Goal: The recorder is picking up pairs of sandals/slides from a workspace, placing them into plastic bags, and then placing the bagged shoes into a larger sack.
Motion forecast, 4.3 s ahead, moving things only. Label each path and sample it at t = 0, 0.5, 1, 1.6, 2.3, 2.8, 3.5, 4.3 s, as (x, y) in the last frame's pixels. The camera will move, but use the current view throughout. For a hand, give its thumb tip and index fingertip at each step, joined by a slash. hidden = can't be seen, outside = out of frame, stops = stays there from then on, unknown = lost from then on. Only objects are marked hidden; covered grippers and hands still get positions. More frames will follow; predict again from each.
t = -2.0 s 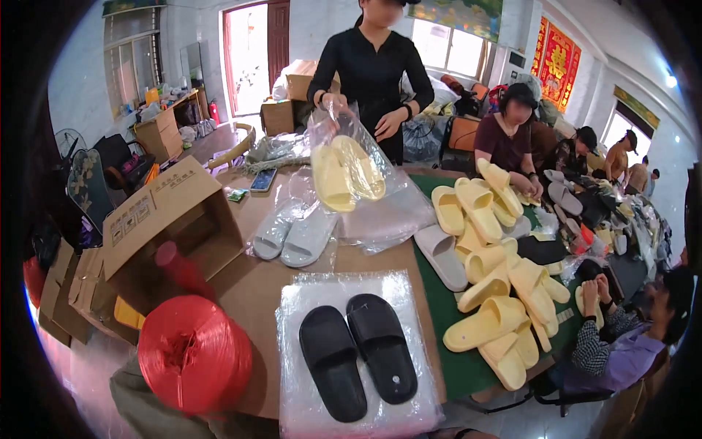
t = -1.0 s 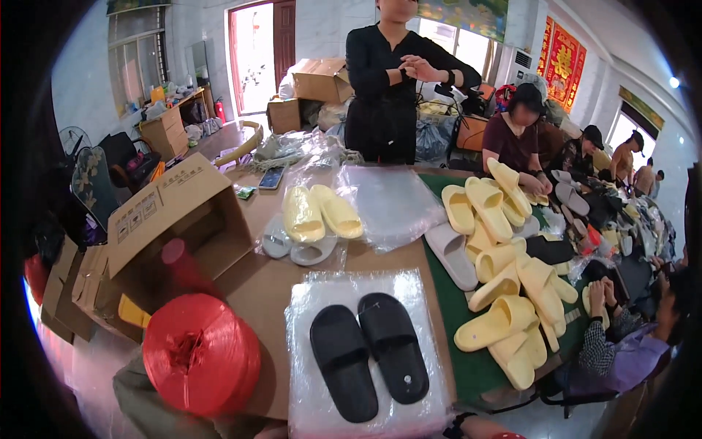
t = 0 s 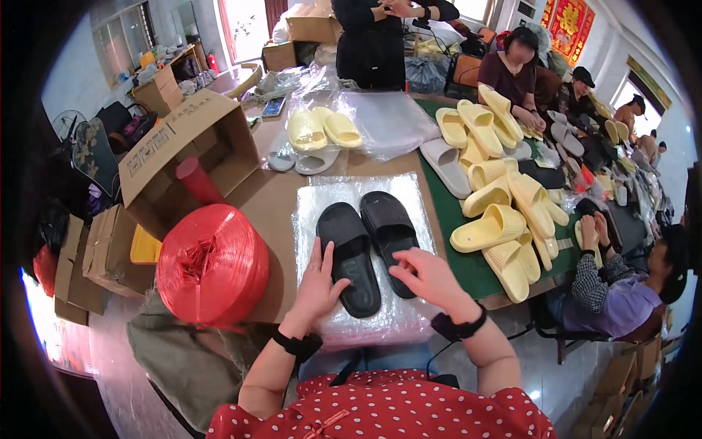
pair of black slides: (370, 250) (366, 248) (366, 249) (363, 263) (459, 244) (477, 273) (405, 301) (393, 287)
left hand: (347, 281)/(330, 244) (346, 286)/(319, 251) (341, 284)/(319, 249) (360, 286)/(354, 262) (343, 292)/(326, 248) (367, 305)/(366, 271) (357, 257)/(364, 255) (388, 299)/(408, 275)
right hand: (393, 275)/(397, 264) (360, 252)/(374, 248) (365, 244)/(376, 244) (368, 269)/(381, 268) (468, 245)/(470, 243) (489, 281)/(491, 270) (425, 322)/(429, 310) (397, 294)/(405, 290)

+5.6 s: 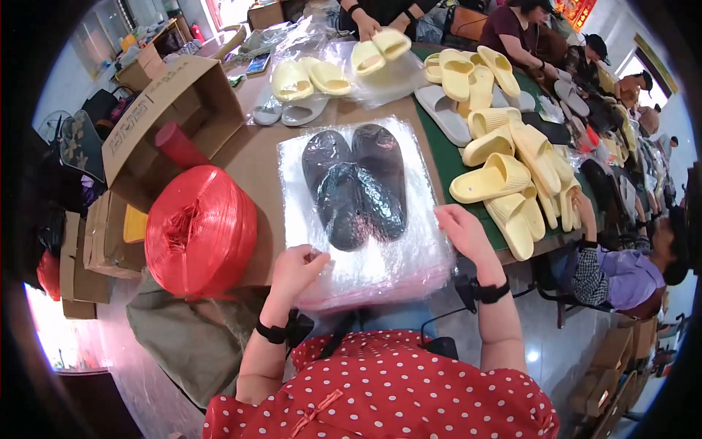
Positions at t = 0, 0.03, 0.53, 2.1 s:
left hand: (326, 255)/(317, 262) (323, 256)/(316, 260) (303, 259)/(309, 257) (317, 295)/(325, 270)
right hand: (444, 220)/(442, 221) (437, 219)/(437, 218) (433, 233)/(431, 230) (382, 244)/(390, 210)

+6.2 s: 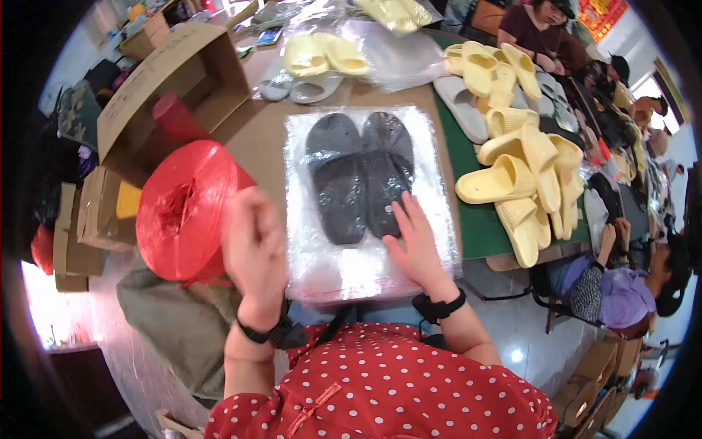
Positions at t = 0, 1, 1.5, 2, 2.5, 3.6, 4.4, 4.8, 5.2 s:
pair of black slides: (360, 176) (357, 180) (371, 163) (123, 252) hidden hidden hidden hidden hidden
clear plastic bag: (364, 195) (361, 188) (368, 175) (127, 261) hidden hidden hidden hidden hidden
pair of yellow slides: (541, 162) (541, 162) (541, 162) (541, 162) (541, 162) (541, 162) (537, 157) (559, 86) (506, 93)
left hand: (233, 211)/(247, 209) (338, 215)/(323, 204) (344, 228)/(343, 207) (185, 302)/(162, 299) (235, 310)/(237, 309) (345, 257)/(347, 217) (351, 255)/(347, 214) stops
right hand: (387, 238)/(396, 204) (395, 215)/(407, 206) (394, 224)/(426, 200) (369, 256)/(370, 234) (372, 252)/(370, 244) (426, 245)/(431, 232) (522, 159)/(532, 159) (548, 110)/(554, 105) (523, 128)/(526, 95)

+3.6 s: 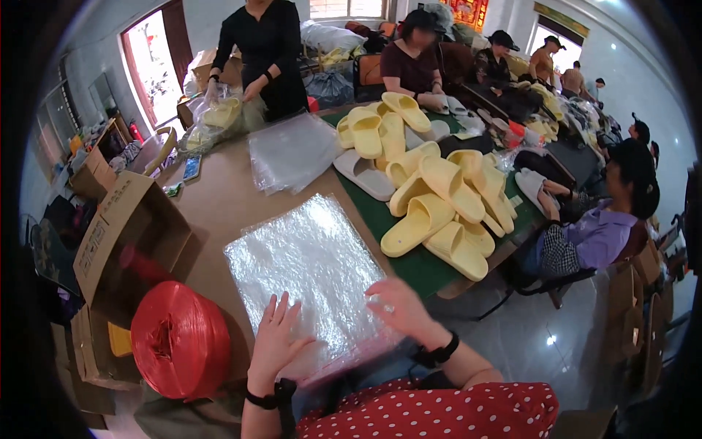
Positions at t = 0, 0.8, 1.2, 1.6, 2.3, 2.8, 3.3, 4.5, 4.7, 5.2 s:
pair of yellow slides: (452, 187) (449, 181) (422, 118) (352, 169) (316, 261) (321, 260) (320, 261) (509, 269) (435, 260) (340, 307)
right hand: (372, 306)/(372, 294) (437, 190)/(448, 185) (420, 145)/(426, 136) (376, 189)/(373, 158) (301, 294)/(302, 286) (303, 296)/(306, 289) (313, 264)/(324, 255) (404, 291)/(409, 274) (401, 289)/(411, 269) (357, 306)/(360, 295)

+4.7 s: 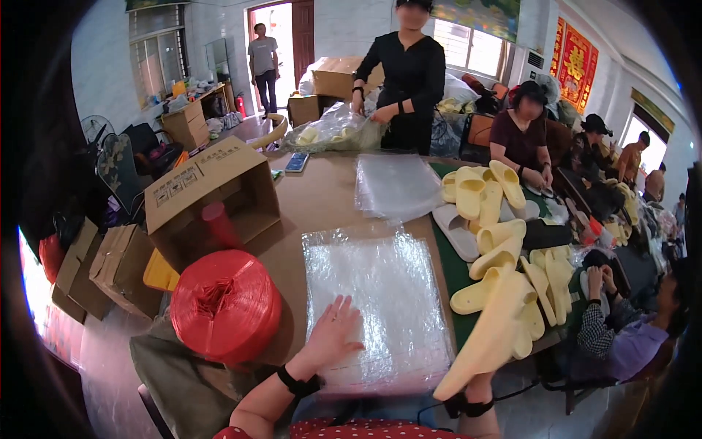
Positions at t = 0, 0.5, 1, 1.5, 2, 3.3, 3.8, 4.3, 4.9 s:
pair of yellow slides: (490, 329) (401, 340) (445, 340) (484, 351) (471, 356) (399, 344) (376, 299) (382, 300) (382, 300)
left hand: (363, 348)/(358, 312) (375, 370)/(378, 336) (369, 366)/(373, 337) (370, 362)/(374, 341) (363, 335)/(369, 335) (387, 360)/(401, 343) (352, 358)/(367, 337) (311, 351)/(307, 329) (326, 344)/(322, 321)
right hand: (451, 345)/(468, 330) (411, 345)/(416, 337) (457, 344)/(460, 345) (489, 361)/(491, 349) (474, 362)/(477, 347) (396, 346)/(401, 341) (369, 294)/(380, 287) (432, 348)/(437, 337) (401, 336)/(416, 315)

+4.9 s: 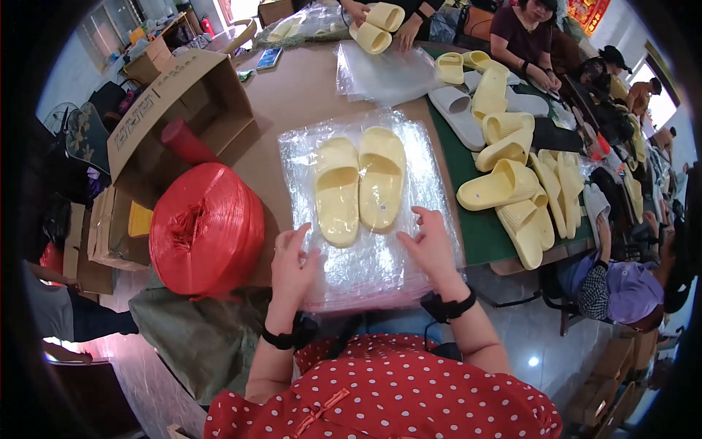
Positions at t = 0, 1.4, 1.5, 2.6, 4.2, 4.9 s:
pair of yellow slides: (359, 184) (359, 184) (359, 184) (359, 184) (426, 178) (390, 182)
clear plastic bag: (364, 203) (372, 214) (372, 213) (373, 203) (382, 196) (371, 195)
left hand: (316, 254)/(309, 227) (303, 240)/(306, 245) (305, 237)/(308, 243) (358, 248)/(355, 219) (361, 256)/(337, 211) (347, 261)/(329, 222)
right hand: (401, 236)/(416, 210) (444, 225)/(446, 224) (444, 223)/(446, 221) (409, 243)/(422, 211) (400, 238)/(418, 212) (412, 242)/(424, 219)

